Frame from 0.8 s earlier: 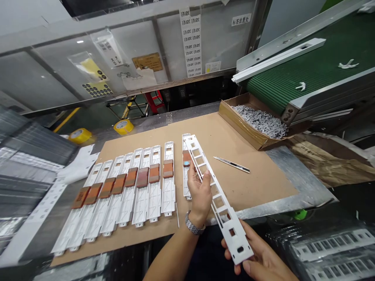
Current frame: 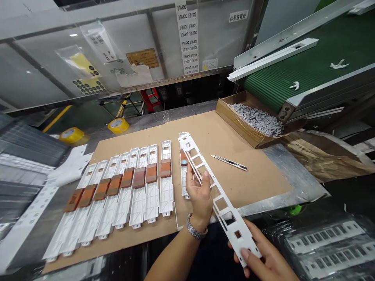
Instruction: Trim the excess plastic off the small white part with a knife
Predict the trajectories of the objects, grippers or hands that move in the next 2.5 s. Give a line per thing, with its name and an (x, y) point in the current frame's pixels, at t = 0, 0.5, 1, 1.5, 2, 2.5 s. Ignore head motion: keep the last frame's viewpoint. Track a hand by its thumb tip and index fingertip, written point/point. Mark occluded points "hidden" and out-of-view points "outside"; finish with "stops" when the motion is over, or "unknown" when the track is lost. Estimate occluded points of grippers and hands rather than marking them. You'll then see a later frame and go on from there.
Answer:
right hand: (240, 242)/(231, 219) (244, 232)/(235, 232) (243, 243)/(236, 235) (244, 241)/(235, 239) (248, 246)/(233, 232) (243, 243)/(232, 233)

